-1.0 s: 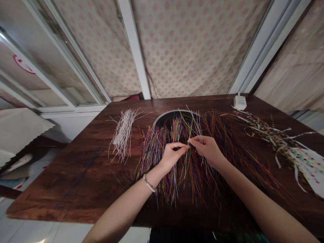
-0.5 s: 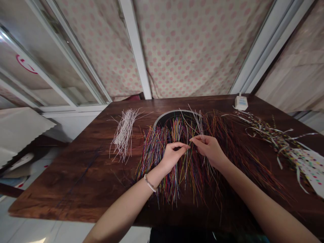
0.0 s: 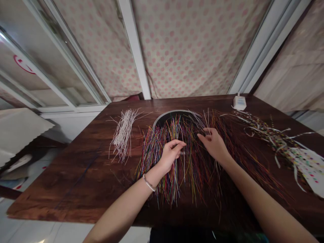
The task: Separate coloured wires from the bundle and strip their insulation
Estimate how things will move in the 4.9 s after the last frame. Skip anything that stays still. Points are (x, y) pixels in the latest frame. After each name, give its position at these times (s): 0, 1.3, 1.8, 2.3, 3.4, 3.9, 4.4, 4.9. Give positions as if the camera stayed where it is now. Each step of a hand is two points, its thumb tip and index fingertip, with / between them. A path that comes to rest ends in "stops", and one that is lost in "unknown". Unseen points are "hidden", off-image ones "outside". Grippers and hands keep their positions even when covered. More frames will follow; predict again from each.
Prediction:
small bunch of white wires: (207, 131) (200, 139) (200, 139) (199, 139) (200, 138) (202, 138) (208, 135) (204, 135)
handful of multicoloured wires: (175, 148) (182, 147) (182, 147) (181, 148) (181, 149) stops
left hand: (184, 143)/(186, 147) (189, 149)/(177, 134) (189, 148)/(185, 136) (191, 148)/(187, 141) (188, 146)/(191, 147) (190, 149)/(191, 151) (193, 152)/(192, 154) (191, 149)/(192, 152)
right hand: (199, 135)/(204, 132) (188, 144)/(187, 144) (189, 144)/(188, 146) (188, 145)/(188, 147) (190, 141)/(192, 145) (192, 141)/(194, 144) (198, 135)/(198, 137) (196, 135)/(198, 141)

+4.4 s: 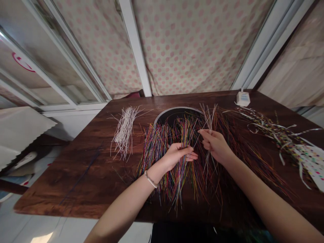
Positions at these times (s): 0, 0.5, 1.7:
left hand: (195, 149)/(194, 151) (193, 147)/(193, 149) (188, 142)/(191, 146)
right hand: (200, 132)/(200, 134) (198, 132)/(200, 138) (195, 136)/(195, 141)

